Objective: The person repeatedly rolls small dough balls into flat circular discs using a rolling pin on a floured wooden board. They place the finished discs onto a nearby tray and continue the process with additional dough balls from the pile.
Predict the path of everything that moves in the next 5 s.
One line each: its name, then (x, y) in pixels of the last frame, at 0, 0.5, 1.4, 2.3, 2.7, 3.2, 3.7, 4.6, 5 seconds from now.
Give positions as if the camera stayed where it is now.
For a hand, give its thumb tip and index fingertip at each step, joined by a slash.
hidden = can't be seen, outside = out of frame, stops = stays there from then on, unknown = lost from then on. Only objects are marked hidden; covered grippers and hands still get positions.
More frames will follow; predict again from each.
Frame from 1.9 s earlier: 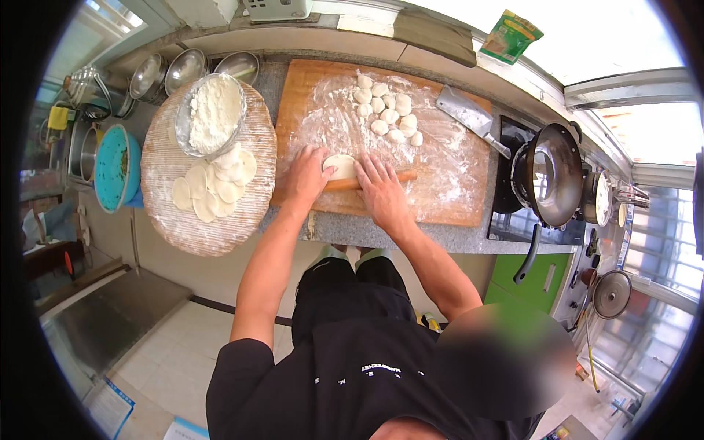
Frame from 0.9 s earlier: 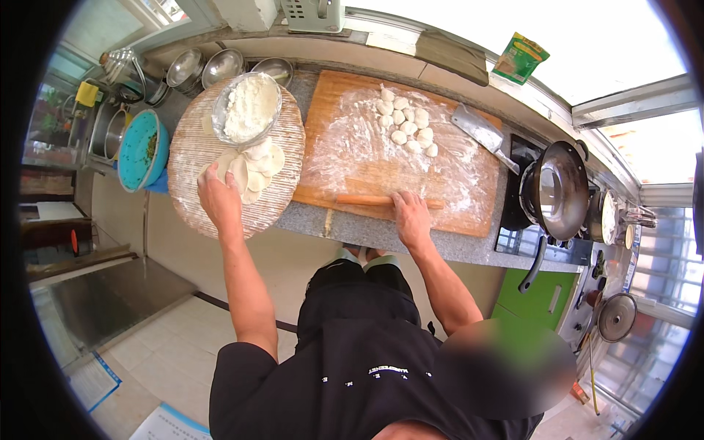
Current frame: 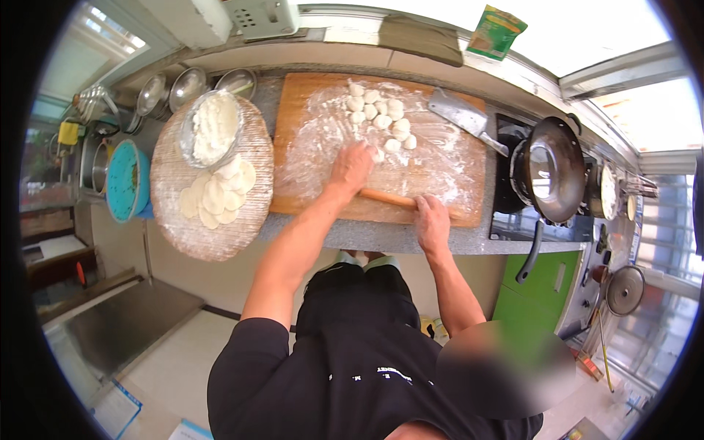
flat dough disc: hidden (231, 170) (218, 178) hidden hidden hidden hidden hidden hidden
flat dough disc: hidden hidden hidden (231, 164) (229, 163) (216, 186) (219, 195) hidden hidden
left hand: (369, 160)/(368, 152) (240, 174)/(234, 162) (211, 175)/(217, 174) (245, 164)/(238, 153) (240, 164)/(238, 159) (207, 171)/(208, 176) (209, 182)/(209, 181) (239, 172)/(229, 171) (233, 174)/(227, 175)

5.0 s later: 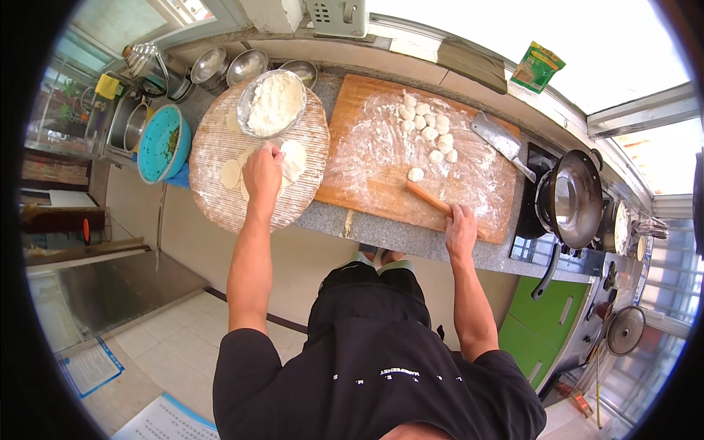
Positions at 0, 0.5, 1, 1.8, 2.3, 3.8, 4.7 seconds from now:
wooden rolling pin: (447, 209) (446, 208) (446, 207) (447, 208) (446, 208) (429, 201) (423, 211)
round dough piece: (415, 175) (415, 175) (415, 175) (415, 175) (415, 175) (420, 192) (406, 192)
small stack of dough discs: (290, 157) (285, 158) (272, 173) (275, 175) (273, 169) stops
left hand: (282, 155)/(275, 155) (278, 164)/(271, 159) (242, 166)/(237, 162) (272, 163)/(270, 157) (256, 156)/(255, 151) (408, 182)/(404, 157) (402, 185)/(398, 186)
right hand: (450, 219)/(453, 205) (449, 219)/(453, 205) (449, 218)/(453, 204) (450, 219)/(453, 204) (450, 219)/(454, 205) (429, 203)/(437, 182) (432, 217)/(432, 205)

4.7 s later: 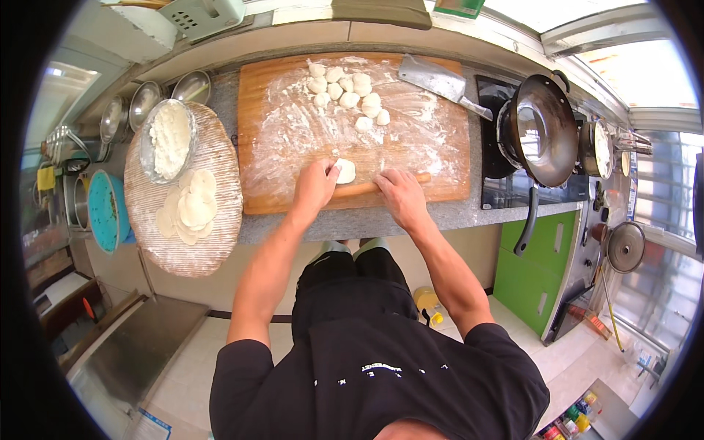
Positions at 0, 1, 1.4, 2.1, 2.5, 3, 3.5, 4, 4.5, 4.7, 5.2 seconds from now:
wooden rolling pin: (368, 187) (352, 165) (355, 194) (340, 157) (345, 184) (369, 187) (376, 182) (389, 191) (393, 192) (389, 194) (370, 172)
round dough piece: (344, 170) (343, 176) (330, 171) (324, 170) (327, 168) (296, 163) (198, 201) hidden hidden hidden hidden
round dough piece: (364, 124) (364, 124) (364, 124) (364, 124) (364, 124) (364, 124) (364, 124) (359, 155) (359, 163) (354, 166) (351, 162)
left hand: (336, 166)/(334, 167) (339, 192)/(338, 165) (316, 163)/(315, 167) (304, 118)/(288, 102) (325, 168)/(318, 149) (289, 162)/(284, 156) (234, 173)/(228, 162) (357, 160)/(361, 150) (386, 155)/(379, 121) (385, 155)/(374, 120) (333, 144)/(321, 122)
right hand: (380, 190)/(377, 178) (347, 187)/(357, 145) (367, 198)/(359, 181) (334, 143)/(344, 111) (355, 190)/(349, 176) (382, 190)/(376, 178) (387, 189)/(383, 176) (399, 196)/(395, 184) (401, 200)/(396, 188) (399, 198)/(394, 187) (379, 177)/(374, 164)

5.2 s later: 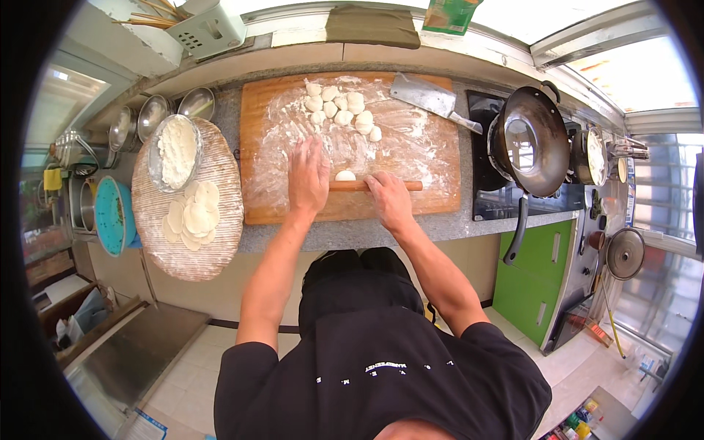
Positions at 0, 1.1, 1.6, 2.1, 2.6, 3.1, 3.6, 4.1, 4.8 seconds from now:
wooden rolling pin: (363, 186) (355, 199) (347, 189) (343, 178) (344, 188) (351, 209) (344, 191) (321, 173) (341, 208)
round dough piece: (345, 177) (339, 183) (328, 181) (331, 183) (332, 182) (331, 184) (321, 183) (320, 188) (326, 178)
left hand: (328, 160)/(318, 139) (332, 177)/(338, 172) (310, 176)/(293, 158) (323, 180)/(302, 154) (325, 183)/(326, 176) (326, 175)/(323, 169) (296, 172)/(289, 161) (294, 168)/(276, 152) (322, 175)/(317, 168)
right hand: (372, 191)/(367, 178) (365, 206)/(361, 186) (353, 191)/(348, 173) (332, 189)/(341, 148) (332, 207)/(346, 162) (357, 215)/(354, 201) (352, 199)/(344, 187) (307, 170)/(308, 136) (354, 210)/(352, 195)

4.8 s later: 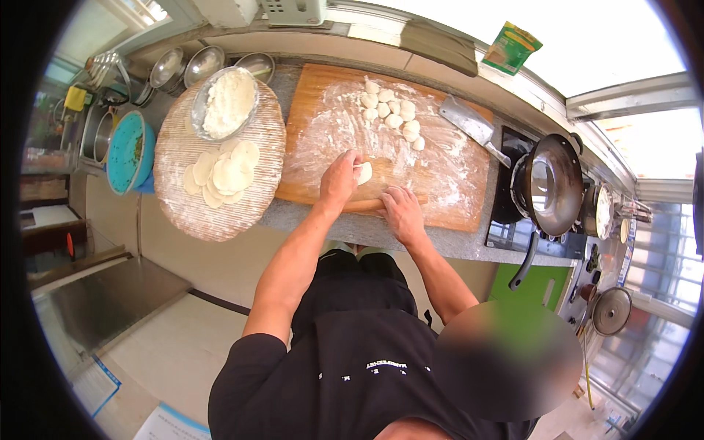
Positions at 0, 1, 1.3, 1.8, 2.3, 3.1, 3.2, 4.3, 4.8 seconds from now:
wooden rolling pin: (368, 205) (399, 197) (402, 201) (403, 205) (400, 181) (384, 180) (384, 180) (365, 154) (367, 160)
round dough piece: (362, 173) (231, 171) stops
round dough piece: (370, 114) (366, 116) (371, 159) (373, 165) (374, 166) (370, 174) (369, 173) (352, 163) (357, 166)
left hand: (360, 168)/(357, 161) (369, 127)/(373, 117) (371, 165)/(376, 159) (403, 173)/(411, 144) (367, 133)/(362, 113) (362, 187)/(379, 167) (362, 186)/(380, 169) (331, 129)/(313, 110) (354, 169)/(359, 153)
right hand: (381, 210)/(383, 195) (408, 209)/(414, 196) (412, 213)/(418, 199) (412, 215)/(419, 202) (404, 195)/(412, 182) (386, 186)/(388, 167) (387, 186)/(387, 169) (353, 140)/(370, 112) (348, 172)/(373, 132)

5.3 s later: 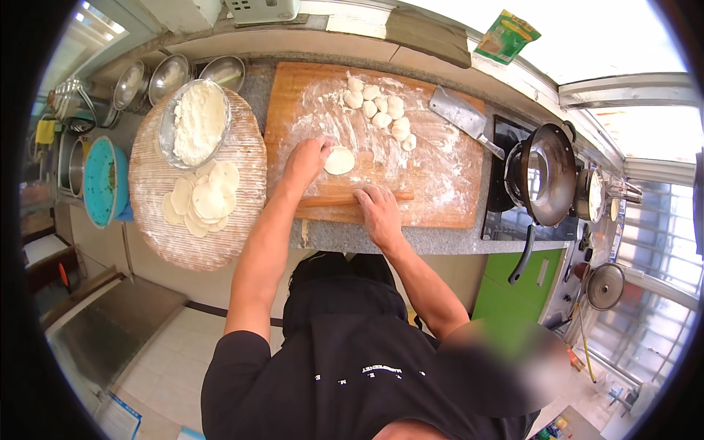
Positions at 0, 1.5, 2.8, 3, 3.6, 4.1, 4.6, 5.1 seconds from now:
wooden rolling pin: (355, 199) (354, 180) (440, 176) (440, 180) (438, 183) (404, 190) (396, 172) (393, 186)
round dough piece: (339, 161) (342, 181) (215, 195) stops
round dough piece: (408, 142) (408, 142) (407, 151) (389, 177) (387, 182) (391, 179) (386, 175) (391, 183)
left hand: (330, 146)/(330, 146) (335, 190)/(343, 175) (405, 166)/(411, 159) (388, 196)/(389, 196) (417, 180)/(412, 147) (361, 163)/(354, 138) (380, 145)/(363, 114) (384, 195)/(398, 180)
right hand: (362, 206)/(357, 190) (359, 190)/(358, 174) (441, 196)/(449, 188) (441, 200)/(449, 192) (440, 204)/(448, 196) (409, 199)/(414, 186) (391, 158)/(416, 131) (390, 194)/(406, 166)

